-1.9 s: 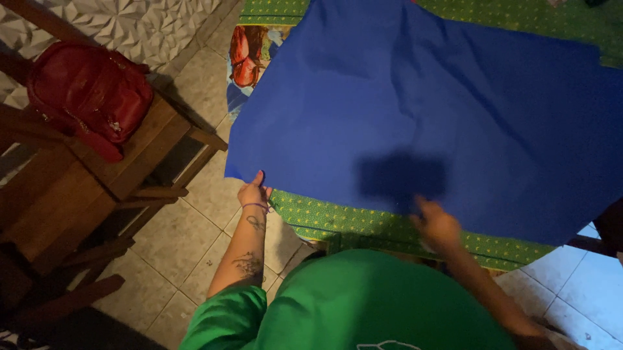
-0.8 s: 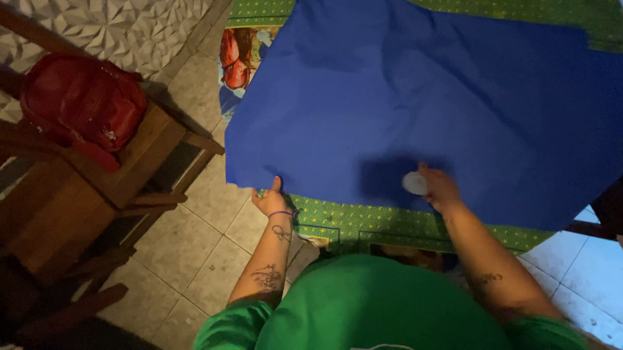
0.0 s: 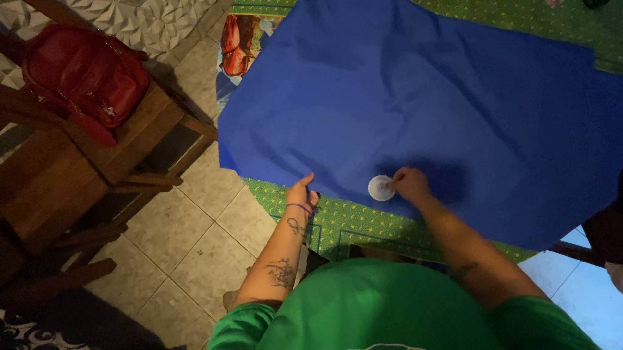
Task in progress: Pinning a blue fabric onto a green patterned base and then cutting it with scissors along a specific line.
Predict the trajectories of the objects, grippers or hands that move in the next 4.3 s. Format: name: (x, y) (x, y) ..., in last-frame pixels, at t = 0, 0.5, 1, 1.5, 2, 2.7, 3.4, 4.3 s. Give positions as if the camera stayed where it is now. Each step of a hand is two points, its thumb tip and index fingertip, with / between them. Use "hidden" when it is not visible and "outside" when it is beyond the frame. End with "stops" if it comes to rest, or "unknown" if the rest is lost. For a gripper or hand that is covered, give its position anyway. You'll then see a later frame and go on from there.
small round plastic pin container: (382, 188) (398, 177) (402, 169) (408, 169) (407, 162) stops
left hand: (315, 175)/(309, 183) (312, 173)/(307, 183) (305, 180)/(296, 188) (297, 185)/(287, 192) (298, 185)/(295, 192) (317, 185)/(308, 196) stops
right hand: (387, 185)/(393, 181) (408, 178)/(412, 173) (413, 173)/(414, 171) (418, 175)/(418, 177) (422, 175)/(420, 175) (381, 187)/(381, 187) (332, 192)/(332, 190) (328, 191)/(326, 190)

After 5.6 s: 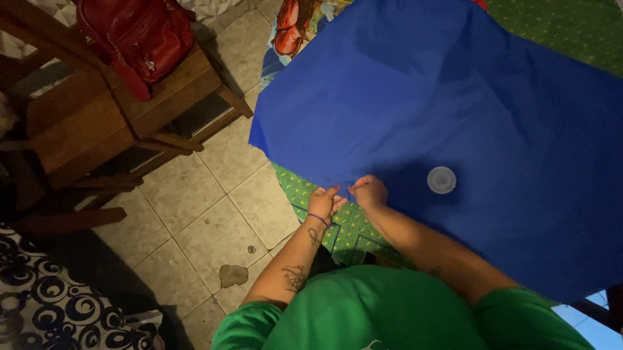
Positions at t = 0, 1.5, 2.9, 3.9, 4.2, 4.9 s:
blue fabric: (450, 132) (452, 132) (453, 133) (443, 135) (440, 139) (428, 131)
left hand: (339, 185)/(330, 195) (337, 184)/(327, 193) (301, 162)/(291, 169) (287, 151)/(275, 164) stops
right hand: (348, 192)/(354, 188) (348, 193)/(355, 184) (454, 182)/(457, 183) (467, 201)/(472, 200) (365, 178)/(366, 176) (298, 158)/(300, 160)

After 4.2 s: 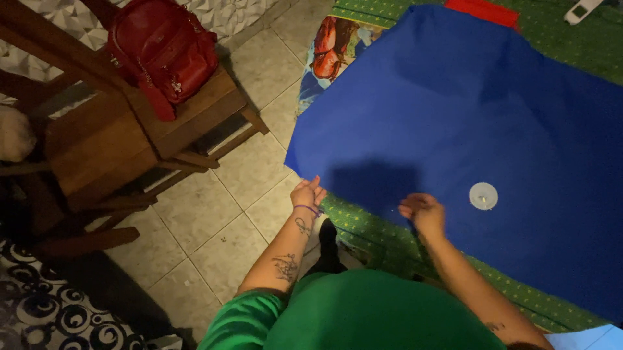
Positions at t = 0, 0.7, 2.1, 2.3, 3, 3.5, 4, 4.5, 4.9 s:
blue fabric: (477, 157) (464, 149) stops
small round plastic pin container: (483, 196) (483, 196) (483, 196) (483, 196) (483, 196) (475, 202) (467, 201) (471, 194) (482, 188)
left hand: (319, 176)/(310, 183) (324, 176)/(315, 181) (324, 172)/(319, 178) (320, 171)/(312, 178) (278, 156)/(273, 154) (254, 161)/(259, 145) (296, 183)/(282, 185) (296, 159)/(298, 169) (279, 154)/(277, 165)
right hand: (410, 198)/(410, 196) (342, 180)/(342, 181) (335, 181)/(340, 176) (339, 180)/(342, 176) (481, 193)/(504, 194) (479, 199)/(489, 201) (478, 198)/(480, 194) (484, 198)/(482, 198) (478, 201)/(486, 200)

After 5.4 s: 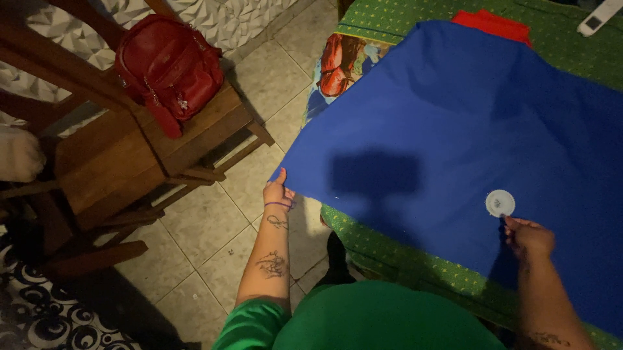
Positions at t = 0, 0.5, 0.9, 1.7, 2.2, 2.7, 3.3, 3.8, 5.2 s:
blue fabric: (482, 160) (478, 158) (473, 156) (470, 155) (467, 154) (466, 154) (470, 155) (471, 156) (467, 153)
left hand: (284, 165)/(281, 182) (285, 170)/(281, 180) (286, 166)/(283, 175) (285, 168)/(280, 178) (284, 162)/(278, 174) (283, 165)/(278, 175) (285, 166)/(281, 177) (287, 176)/(289, 177) (283, 161)/(283, 164)
right hand: (505, 218)/(510, 220) (372, 191)/(373, 182) (322, 189)/(326, 177) (337, 176)/(336, 169) (314, 176)/(315, 173) (311, 180)/(312, 178) (310, 179)/(310, 182) (308, 183)/(308, 181) (309, 183)/(309, 173)

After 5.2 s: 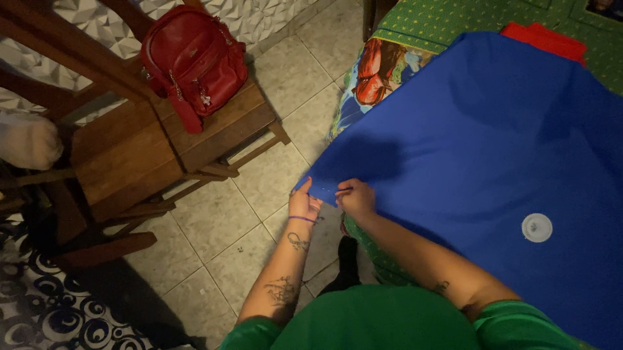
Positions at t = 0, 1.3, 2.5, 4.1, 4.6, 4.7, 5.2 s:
blue fabric: (506, 177) (539, 197) (566, 211) (601, 201) (526, 200) (533, 196) (538, 202)
small round plastic pin container: (536, 227) (541, 230) (504, 321) stops
left hand: (313, 173)/(313, 175) (292, 172)/(283, 175) (312, 123)/(306, 103) outside outside outside (449, 230)/(447, 223)
right hand: (340, 197)/(340, 187) (526, 230)/(558, 227) (617, 320)/(600, 326) outside outside outside (572, 326)/outside

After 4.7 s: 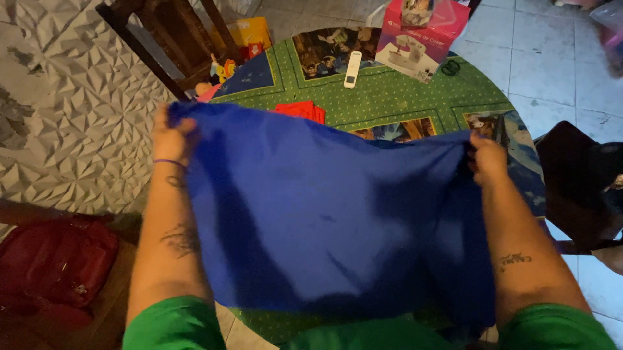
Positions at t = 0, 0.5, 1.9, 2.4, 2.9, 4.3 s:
blue fabric: (331, 214) (344, 213) (348, 216) (344, 226) (395, 215) (403, 81)
left hand: (196, 121)/(165, 105) (299, 275)/(298, 270) (314, 265)/(306, 268) (378, 278)/(367, 284) (297, 288)/(287, 284) (80, 161)/(58, 207)
right hand: (469, 134)/(471, 138) (422, 287)/(438, 247) (502, 253)/(497, 259) (506, 246)/(502, 243) outside unknown

